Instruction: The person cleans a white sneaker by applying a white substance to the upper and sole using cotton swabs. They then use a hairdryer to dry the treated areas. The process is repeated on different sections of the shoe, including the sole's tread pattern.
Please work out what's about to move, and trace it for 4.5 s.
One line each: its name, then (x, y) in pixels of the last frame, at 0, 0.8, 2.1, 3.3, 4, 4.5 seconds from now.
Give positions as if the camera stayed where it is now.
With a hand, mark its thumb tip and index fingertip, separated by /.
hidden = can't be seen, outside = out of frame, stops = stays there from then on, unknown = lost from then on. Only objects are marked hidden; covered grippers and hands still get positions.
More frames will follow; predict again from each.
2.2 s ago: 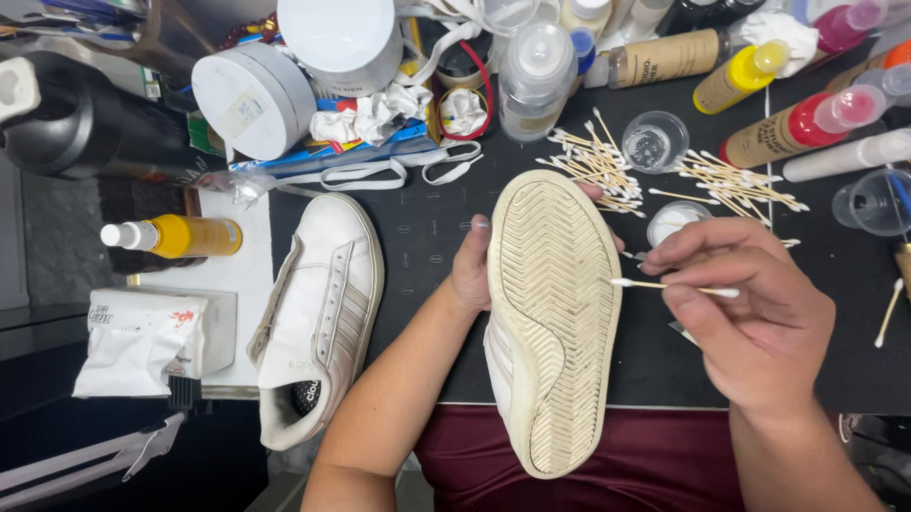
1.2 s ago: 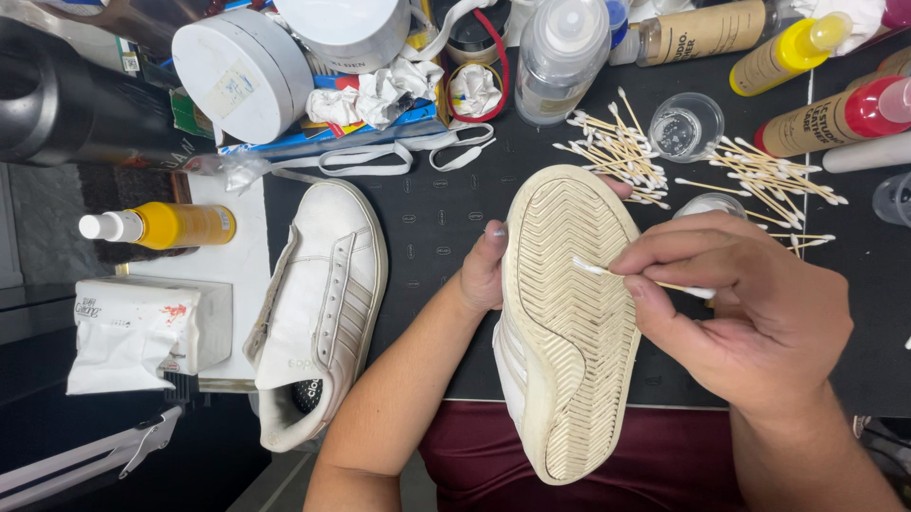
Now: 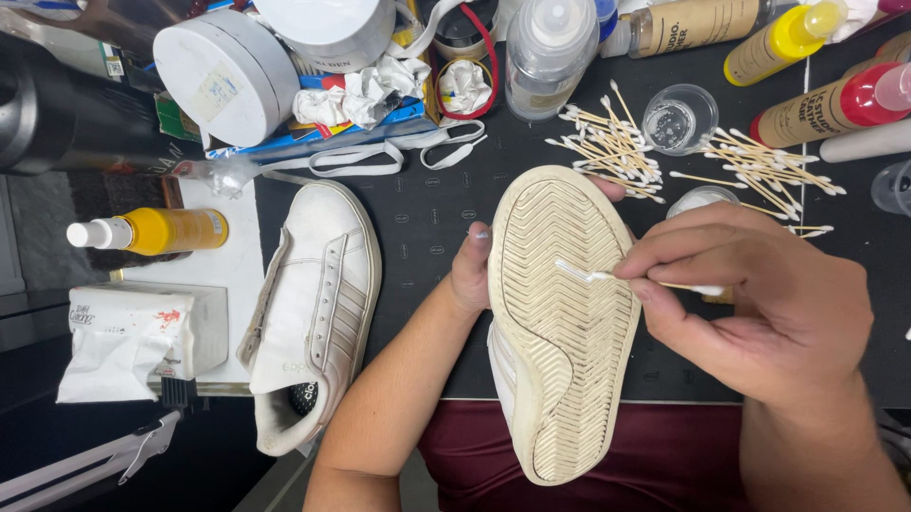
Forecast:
wooden cotton swab: (653, 283) (674, 259) (668, 269) (594, 284) (735, 229) (731, 231)
left hand: (468, 231)/(599, 191) (469, 229)/(604, 190) (481, 223)/(596, 180) (496, 215)/(575, 201) (482, 223)/(594, 176) (495, 213)/(615, 172)
right hand: (632, 283)/(660, 268) (645, 258)/(674, 242) (640, 263)/(672, 252) (568, 279)/(585, 266) (698, 231)/(727, 227) (728, 239)/(741, 233)

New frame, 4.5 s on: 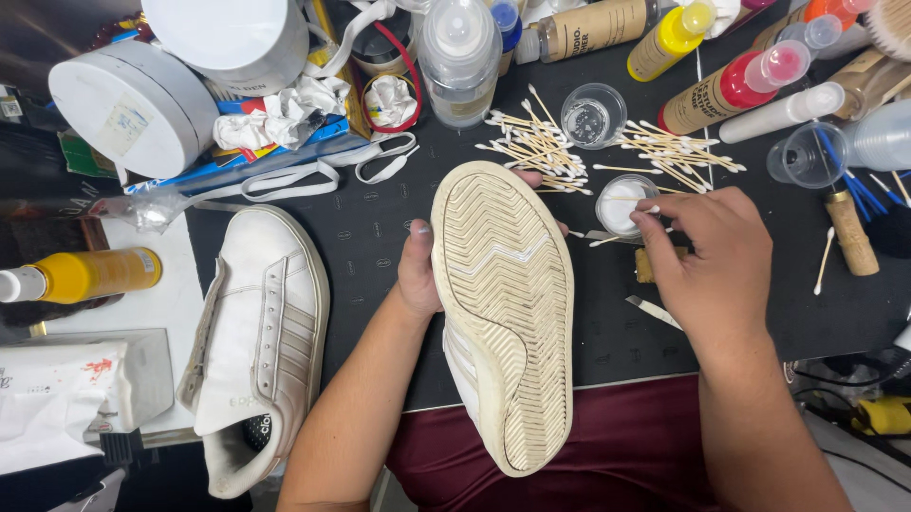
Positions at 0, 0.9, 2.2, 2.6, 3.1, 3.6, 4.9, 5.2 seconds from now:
wooden cotton swab: (638, 210) (487, 273) (644, 214) (633, 210) (623, 225) (493, 261) (528, 247) (554, 257)
left hand: (411, 223)/(526, 169) (412, 221)/(510, 173) (406, 224)/(520, 169) (404, 218)/(516, 167) (409, 223)/(515, 169) (417, 222)/(504, 185) (410, 226)/(509, 175) (404, 229)/(507, 177)
right hand: (637, 218)/(646, 211) (480, 274)/(492, 256) (644, 218)/(649, 203) (635, 217)/(636, 205) (624, 225)/(641, 208) (481, 267)/(493, 245) (515, 248)/(532, 232) (540, 251)/(555, 237)

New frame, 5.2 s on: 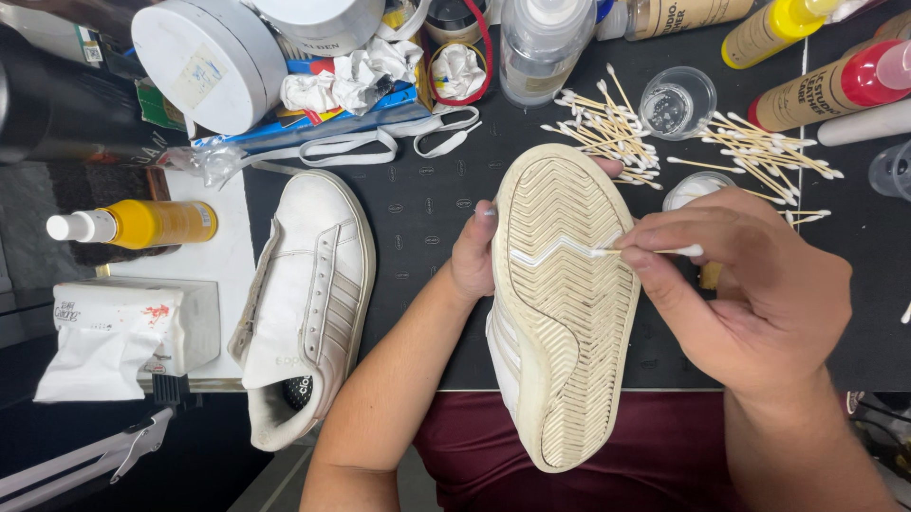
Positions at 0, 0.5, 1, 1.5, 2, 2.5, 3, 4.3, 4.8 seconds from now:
white sneaker with cream herringbone sole: (562, 306) (565, 306) (562, 305) (562, 307) (559, 307) (546, 298) (541, 295) (544, 293) (528, 295)
wooden cotton swab: (646, 252) (673, 230) (669, 272) (649, 279) (625, 270) (827, 202) (777, 233) (752, 222) (731, 195)
left hand: (479, 203)/(590, 161) (476, 205)/(591, 163) (471, 207)/(594, 159) (472, 207)/(598, 160) (468, 207)/(595, 164) (446, 188)/(592, 154) (438, 181)/(577, 143) (440, 181)/(581, 145) (401, 203)/(529, 128)
right hand: (630, 243)/(651, 230) (655, 224)/(681, 212) (649, 267)/(692, 264) (624, 272)/(668, 282) (617, 266)/(655, 267) (813, 203)/(822, 206) (793, 238)/(799, 239) (786, 248)/(815, 244) unknown

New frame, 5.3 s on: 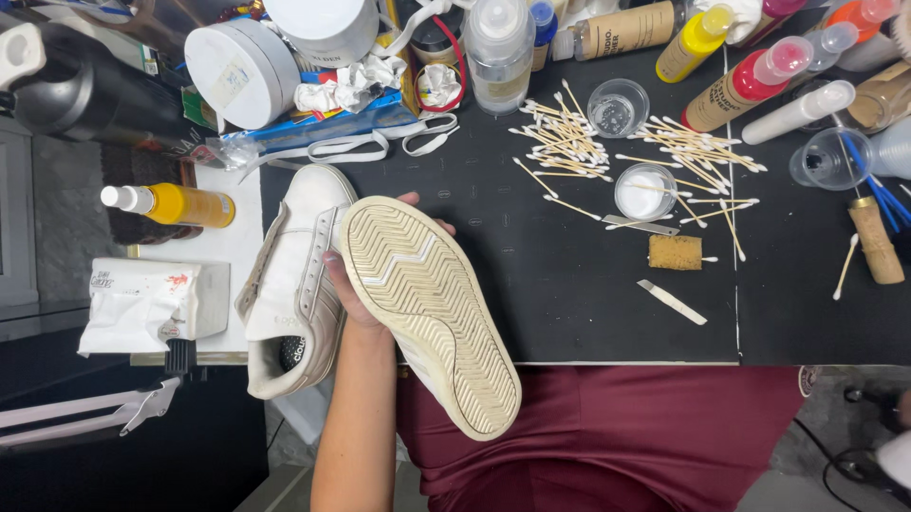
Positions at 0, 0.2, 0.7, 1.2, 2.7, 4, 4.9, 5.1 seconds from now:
white and gold hair dryer: hidden (729, 262) (537, 267) (455, 217) (404, 244) (425, 210) (414, 210) (415, 210)
left hand: (319, 256)/(416, 196) (309, 258)/(395, 198) (314, 253)/(401, 192) (314, 253)/(375, 198) (330, 243)/(384, 208) stops
right hand: outside (772, 366)/(696, 316) (601, 345)/(541, 321) (534, 264)/(468, 248) (444, 292)/(428, 308) (468, 264)/(465, 279) (453, 255)/(459, 285) (453, 256)/(458, 275)

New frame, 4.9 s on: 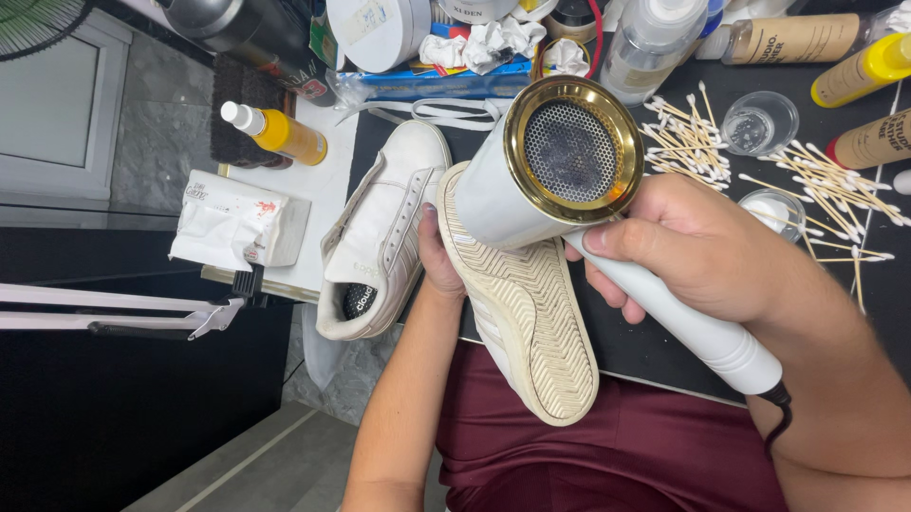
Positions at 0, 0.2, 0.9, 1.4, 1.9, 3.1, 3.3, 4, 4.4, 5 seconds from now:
white and gold hair dryer: (558, 181) (556, 182) (555, 181) (557, 178) (619, 158) (664, 243) (655, 252) stops
left hand: (425, 204)/(481, 180) (425, 204)/(481, 179) (424, 205)/(481, 179) (424, 205)/(481, 179) (426, 206)/(483, 182) (440, 210)/(520, 175) (441, 208)/(518, 177) (443, 207)/(511, 182) (443, 205)/(511, 182) (440, 205)/(514, 175)
right hand: (593, 236)/(582, 270) (590, 237)/(580, 260) (587, 234)/(579, 256) (591, 234)/(581, 256) (646, 228)/(627, 241) (718, 298)/(636, 266) (707, 307)/(626, 301) (709, 301)/(625, 242) (705, 307)/(624, 273) (708, 305)/(623, 258)

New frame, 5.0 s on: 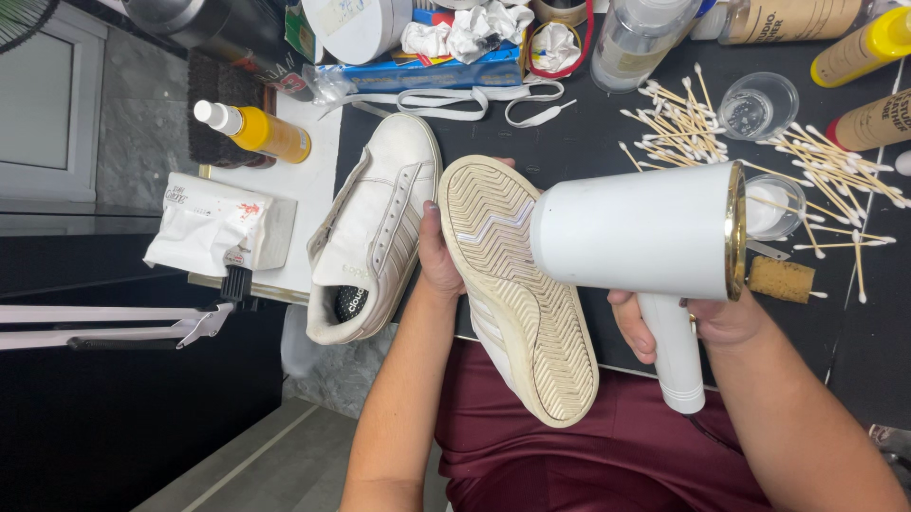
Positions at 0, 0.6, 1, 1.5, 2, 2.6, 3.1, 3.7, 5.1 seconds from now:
left hand: (423, 201)/(500, 166) (423, 204)/(505, 163) (427, 211)/(508, 161) (438, 218)/(482, 148) (471, 221)/(464, 150) (495, 241)/(477, 158) (498, 242)/(472, 159) (491, 237)/(469, 163) (465, 245)/(474, 157)
right hand: (702, 304)/(615, 253) (700, 303)/(614, 239) (687, 300)/(606, 228) (702, 296)/(620, 236) (714, 294)/(625, 228) (705, 297)/(625, 223) (705, 298)/(623, 224) (703, 298)/(621, 227) (707, 297)/(620, 231)

